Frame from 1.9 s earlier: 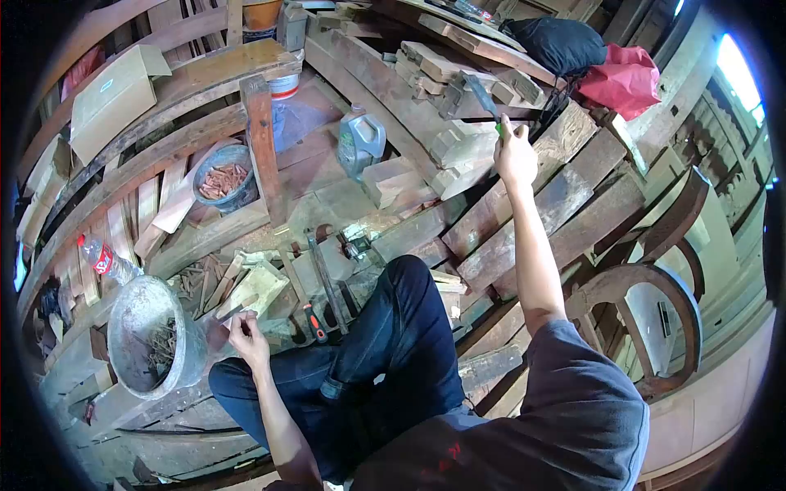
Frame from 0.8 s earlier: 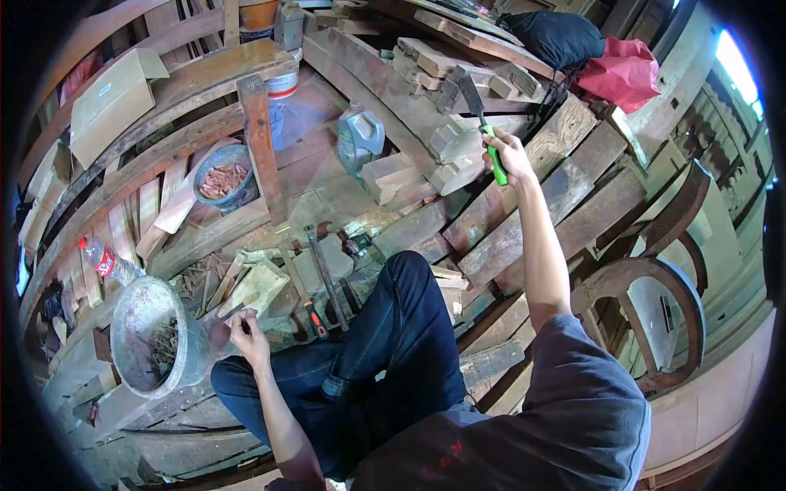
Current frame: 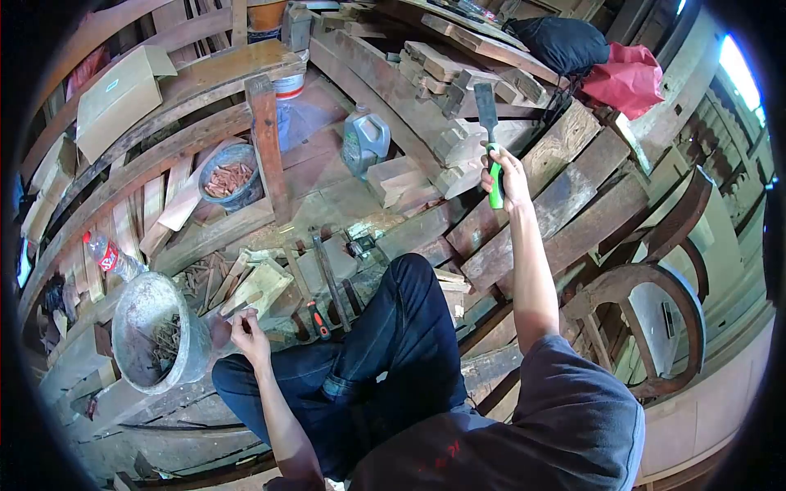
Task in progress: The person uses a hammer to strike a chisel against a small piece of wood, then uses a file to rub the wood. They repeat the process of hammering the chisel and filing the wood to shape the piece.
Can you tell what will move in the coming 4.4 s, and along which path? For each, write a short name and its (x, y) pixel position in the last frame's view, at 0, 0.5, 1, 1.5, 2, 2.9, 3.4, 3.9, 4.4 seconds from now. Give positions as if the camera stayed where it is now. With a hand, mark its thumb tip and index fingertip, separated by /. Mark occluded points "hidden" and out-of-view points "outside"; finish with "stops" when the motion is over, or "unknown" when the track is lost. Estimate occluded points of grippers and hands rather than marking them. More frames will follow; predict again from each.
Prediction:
green-handled chisel: (493, 145) (528, 145) (523, 145) (529, 144) (529, 142) (471, 203) (415, 266) (419, 269) (424, 268)
left hand: (248, 310)/(252, 313) (249, 309)/(254, 314) (251, 309)/(255, 314) (250, 308)/(255, 314) (250, 311)/(254, 315) (255, 306)/(257, 308) (304, 295)/(293, 263) (322, 289)/(318, 275) (333, 267)/(327, 263)
right hand: (493, 152)/(483, 145) (529, 144)/(523, 145) (526, 142)/(521, 146) (525, 147)/(526, 148) (529, 156)/(536, 143) (481, 215)/(482, 197) (426, 260)/(420, 260) (432, 264)/(423, 262) (443, 270)/(432, 260)

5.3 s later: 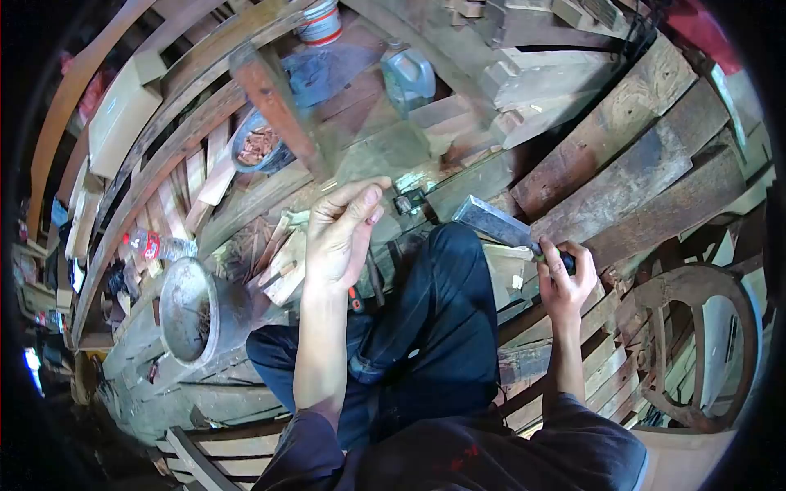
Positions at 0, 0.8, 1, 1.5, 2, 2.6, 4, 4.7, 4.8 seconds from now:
green-handled chisel: (531, 243) (583, 265) (582, 265) (583, 267) (596, 264) (586, 264) (591, 266) (575, 269) (574, 269)
left hand: (368, 195)/(379, 180) (516, 120)/(508, 123) (512, 119)/(509, 122) (482, 108)/(535, 135) (443, 147)/(554, 186) (569, 217)/(569, 165) (486, 158)/(477, 165) (461, 166)/(455, 161) (453, 168)/(452, 164)
right hand: (544, 261)/(544, 239) (586, 286)/(594, 263) (586, 285)/(594, 263) (582, 281)/(594, 262) (585, 278)/(596, 263) (580, 278)/(579, 259) (590, 278)/(582, 264) (573, 282)/(567, 267) (571, 283)/(566, 268)

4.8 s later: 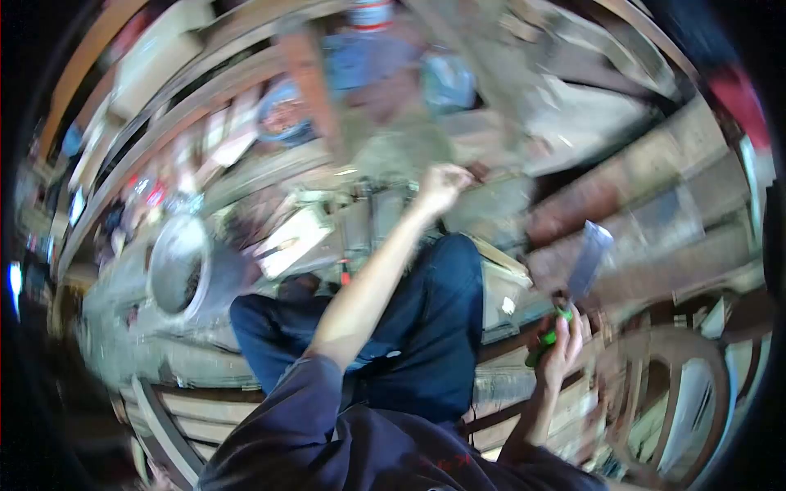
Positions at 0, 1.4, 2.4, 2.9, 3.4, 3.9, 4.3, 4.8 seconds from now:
green-handled chisel: (569, 304) (372, 242) (382, 241) (388, 240) (374, 238) (353, 247) (319, 253) (284, 239)
small dark wood stick: (275, 249) (275, 249) (275, 249) (275, 249) (274, 249) (291, 242) stops
left hand: (472, 180)/(471, 177) (268, 247)/(268, 246) (250, 249)/(257, 270) (257, 254)/(257, 263) (246, 265)/(249, 263) (282, 252)/(281, 245) (280, 253)/(282, 247) (282, 251)/(276, 237)
right hand: (563, 317)/(561, 302) (369, 238)/(361, 239) unknown

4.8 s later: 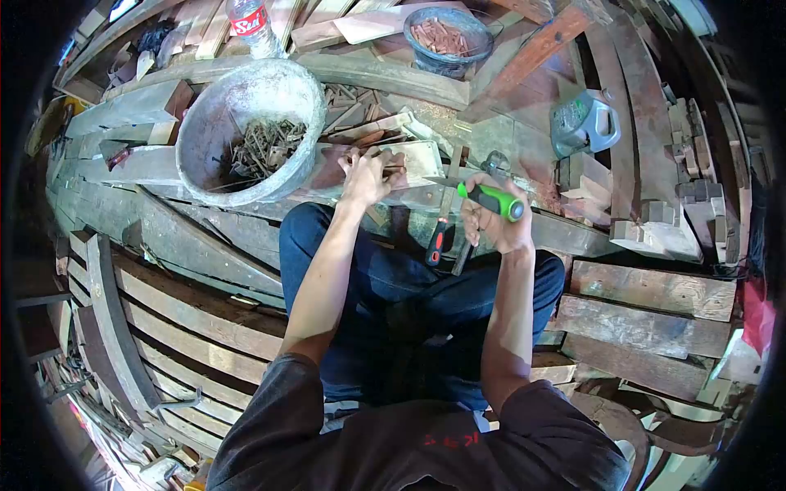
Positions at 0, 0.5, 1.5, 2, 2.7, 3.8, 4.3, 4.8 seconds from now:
green-handled chisel: (470, 190) (453, 192) (429, 128) (425, 132) (428, 134) (420, 132) (412, 120) (415, 117)
metal claw hammer: (486, 178) (486, 178) (484, 200) (483, 198) (484, 196) (491, 197) (529, 171) (496, 134)
left hand: (393, 177)/(393, 157) (473, 201)/(473, 182) (447, 120)/(435, 123) (443, 127)/(430, 129) (444, 132)/(430, 131) (440, 129)/(429, 135) (430, 117)/(425, 126) (440, 117)/(426, 127)
right hand: (511, 178)/(472, 190) (472, 178)/(437, 189) (460, 232)/(476, 230) (457, 231)/(471, 230) (458, 231)/(472, 228) (474, 218)/(470, 225) (526, 213)/(519, 242) (530, 205)/(541, 229)

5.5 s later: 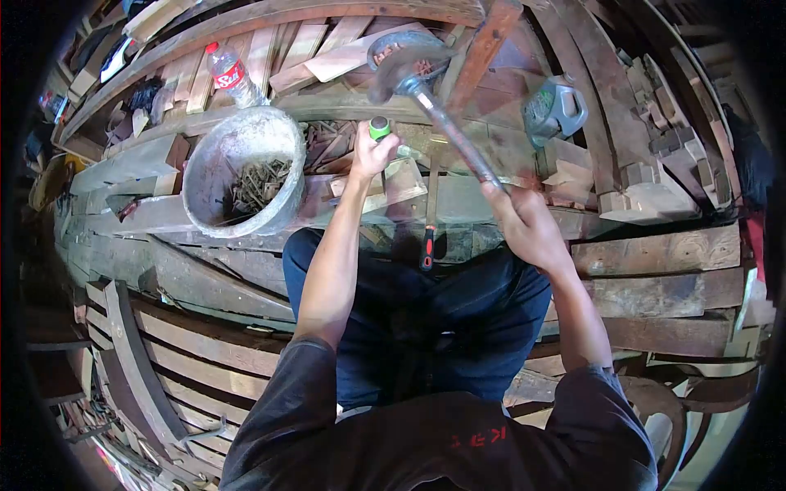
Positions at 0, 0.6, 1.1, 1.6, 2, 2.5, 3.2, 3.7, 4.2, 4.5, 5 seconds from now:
green-handled chisel: (379, 140) (381, 137) (380, 140) (386, 139) (399, 137) (400, 135) (399, 139) (391, 139) stops
metal claw hammer: (450, 130) (442, 125) (440, 128) (455, 120) (472, 133) (496, 122) (487, 119) (486, 117) (469, 137) (467, 137) (481, 118)
left hand: (396, 136)/(392, 144) (394, 135)/(394, 145) (394, 137)/(392, 146) (402, 137)/(399, 147) (419, 135)/(410, 145) (418, 134)/(413, 139) (415, 140)/(410, 148) (408, 138)/(402, 147) stops
right hand: (486, 188)/(502, 216) (479, 183)/(494, 213) (480, 183)/(500, 212) (495, 179)/(510, 215) (503, 182)/(519, 219) (515, 176)/(525, 220) (520, 183)/(529, 228) (513, 179)/(519, 213) (503, 188)/(516, 220) (497, 187)/(511, 220) (510, 181)/(522, 224)

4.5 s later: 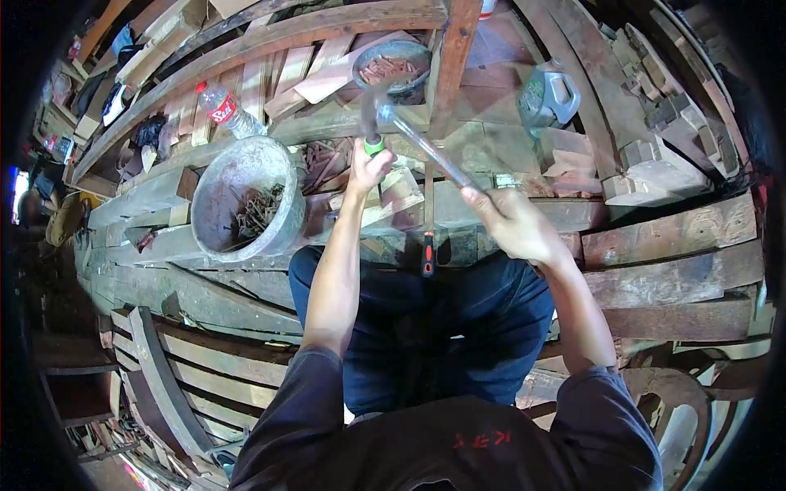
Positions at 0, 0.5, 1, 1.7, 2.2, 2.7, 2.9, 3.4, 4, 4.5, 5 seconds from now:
green-handled chisel: (373, 153) (372, 155) (371, 156) (356, 167) (354, 162) (432, 265) (439, 276) (436, 272) (451, 265) (455, 242) (457, 237)
metal claw hammer: (425, 145) (432, 124) (475, 141) (515, 173) (515, 172) (475, 194) (464, 201) (456, 202) (426, 185) stops
left hand: (389, 151)/(386, 160) (387, 152)/(384, 160) (383, 150)/(379, 159) (368, 165)/(365, 171) (367, 161)/(363, 165) (448, 274)/(439, 262) (452, 286)/(450, 271) (450, 280)/(441, 272) (457, 273)/(462, 249) (360, 217)/(358, 198) (361, 208)/(360, 202)
right hand: (465, 190)/(490, 221) (476, 182)/(497, 225) (511, 198)/(522, 241) (540, 225)/(543, 262) (539, 227)/(544, 264) (483, 225)/(491, 233) (471, 227)/(482, 233) (462, 222)/(470, 209) (439, 267)/(439, 252) (445, 246)/(446, 238) (446, 244)/(447, 234)

